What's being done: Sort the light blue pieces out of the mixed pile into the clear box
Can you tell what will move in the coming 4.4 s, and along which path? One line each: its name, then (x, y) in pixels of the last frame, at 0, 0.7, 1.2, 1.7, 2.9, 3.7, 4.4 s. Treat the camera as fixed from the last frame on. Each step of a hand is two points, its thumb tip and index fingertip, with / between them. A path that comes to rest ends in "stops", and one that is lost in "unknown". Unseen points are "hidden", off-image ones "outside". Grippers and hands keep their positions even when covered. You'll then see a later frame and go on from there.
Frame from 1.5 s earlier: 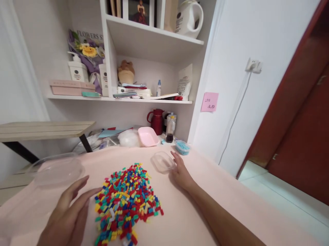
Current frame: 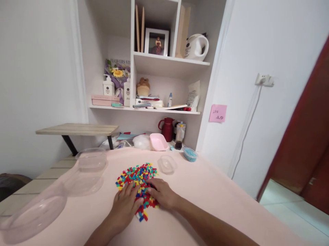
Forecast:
pile of small multicolored pieces: (138, 183) (143, 193) stops
left hand: (138, 197)/(138, 187) (134, 197)/(134, 186) (133, 195)/(134, 186) (131, 191)/(134, 187) stops
right hand: (148, 189)/(144, 183) (143, 184)/(137, 177) (171, 174)/(167, 163) (184, 175)/(175, 165) (173, 201)/(169, 201) (171, 209)/(168, 202) (179, 168)/(178, 160)

